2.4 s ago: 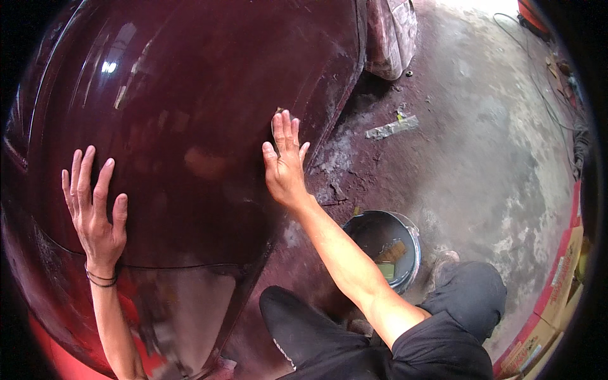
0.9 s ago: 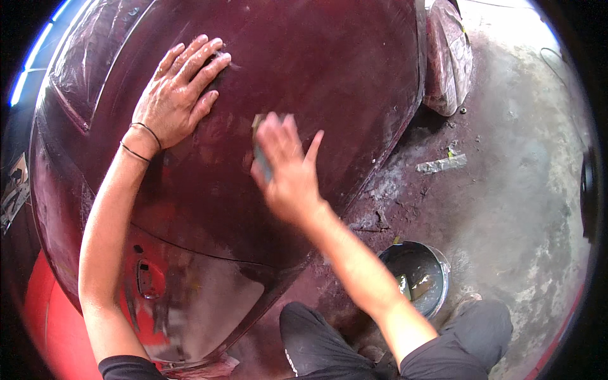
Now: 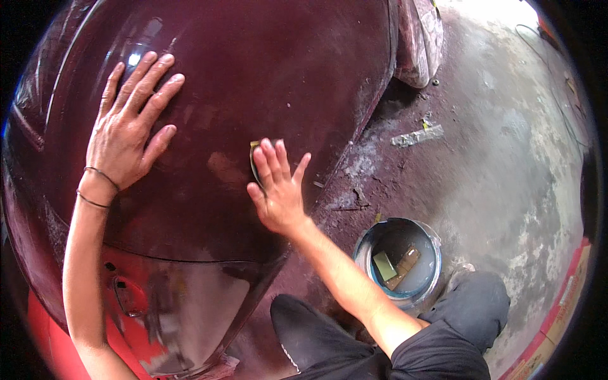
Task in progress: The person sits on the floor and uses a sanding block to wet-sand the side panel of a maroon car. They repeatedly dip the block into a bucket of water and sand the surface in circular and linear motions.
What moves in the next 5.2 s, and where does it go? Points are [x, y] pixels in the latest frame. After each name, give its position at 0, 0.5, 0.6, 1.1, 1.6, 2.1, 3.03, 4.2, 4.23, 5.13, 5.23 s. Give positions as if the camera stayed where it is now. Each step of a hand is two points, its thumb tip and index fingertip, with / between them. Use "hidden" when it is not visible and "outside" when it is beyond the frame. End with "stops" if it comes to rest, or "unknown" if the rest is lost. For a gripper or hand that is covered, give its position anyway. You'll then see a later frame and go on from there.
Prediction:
sanding block wrapped in grey sandpaper: [263, 160] [297, 153] [310, 110] [309, 111] [312, 121] [309, 119] [373, 83] outside outside outside [251, 30]
left hand: [162, 121]/[178, 73] [161, 117]/[179, 72] [157, 121]/[174, 77] [157, 123]/[174, 78] [157, 119]/[175, 76] [158, 119]/[174, 77] [123, 225]/[115, 198] [118, 212]/[102, 189] [119, 213]/[104, 190] [164, 218]/[151, 187] [164, 220]/[152, 187]
right hand: [249, 184]/[261, 146] [278, 175]/[296, 143] [293, 131]/[314, 101] [291, 134]/[312, 104] [297, 143]/[315, 114] [298, 143]/[304, 113] [371, 85]/[374, 76] outside outside [283, 17]/outside [265, 62]/[251, 36]

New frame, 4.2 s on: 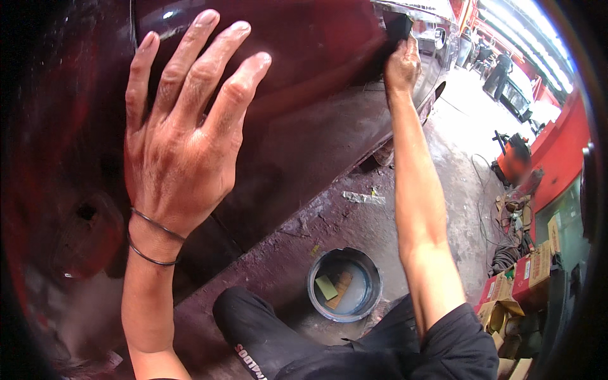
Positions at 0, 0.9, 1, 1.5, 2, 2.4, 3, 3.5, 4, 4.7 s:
sanding block wrapped in grey sandpaper: [398, 29] [398, 73] [386, 82] [348, 107] [340, 132] [350, 137] [317, 182] [303, 193] [325, 179] [342, 162]
left hand: [219, 101]/[261, 61] [233, 154]/[277, 114] [232, 155]/[274, 114] [231, 153]/[260, 106] [234, 154]/[259, 103] [232, 152]/[261, 104] [236, 148]/[269, 106] [239, 148]/[276, 108] [238, 146]/[272, 105] [238, 145]/[271, 102]
right hand: [396, 44]/[399, 30] [393, 87]/[398, 75] [372, 104]/[380, 84] [347, 124]/[361, 100] [333, 144]/[348, 123] [340, 150]/[358, 132] [305, 193]/[324, 176] [290, 208]/[307, 192] [315, 189]/[328, 180] [328, 177]/[343, 163]

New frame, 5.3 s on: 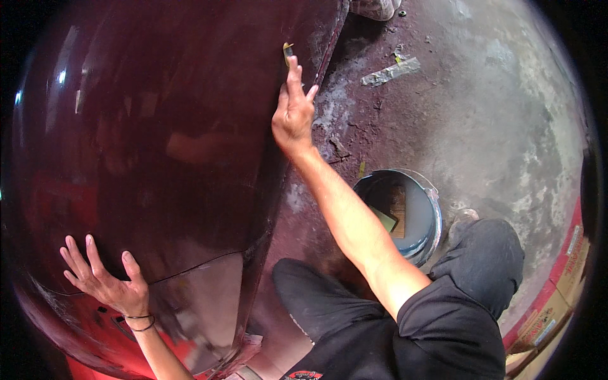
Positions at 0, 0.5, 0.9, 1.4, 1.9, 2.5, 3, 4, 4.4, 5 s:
sanding block wrapped in grey sandpaper: [289, 57] [310, 70] [310, 55] [311, 52] [329, 49] [335, 39] [332, 35] [300, 70] [307, 96] [308, 101]
left hand: [117, 249]/[86, 233] [117, 249]/[86, 232] [117, 251]/[85, 235] [117, 250]/[85, 234] [118, 248]/[86, 231] [120, 247]/[87, 231] [118, 248]/[85, 232] [116, 236]/[88, 224] stops
right hand: [289, 84]/[297, 53] [303, 88]/[316, 66] [304, 78]/[315, 53] [306, 77]/[315, 53] [316, 68]/[327, 51] [324, 63]/[333, 47] [319, 58]/[326, 40] [288, 101]/[297, 72] [293, 121]/[305, 98] [298, 121]/[312, 100]

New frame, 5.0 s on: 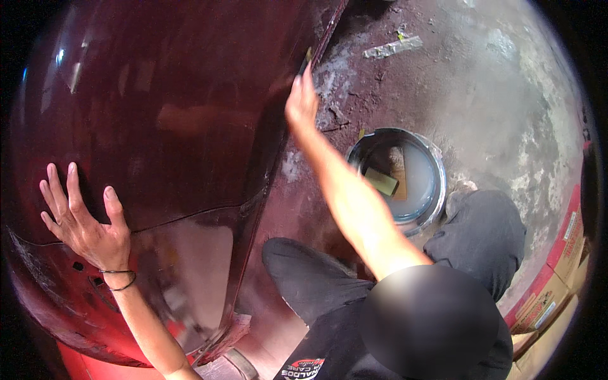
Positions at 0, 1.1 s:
sanding block wrapped in grey sandpaper: [306, 62] [295, 46]
left hand: [99, 183]/[69, 161] [99, 206]/[69, 181]
right hand: [296, 80]/[310, 62] [296, 56]/[303, 34]

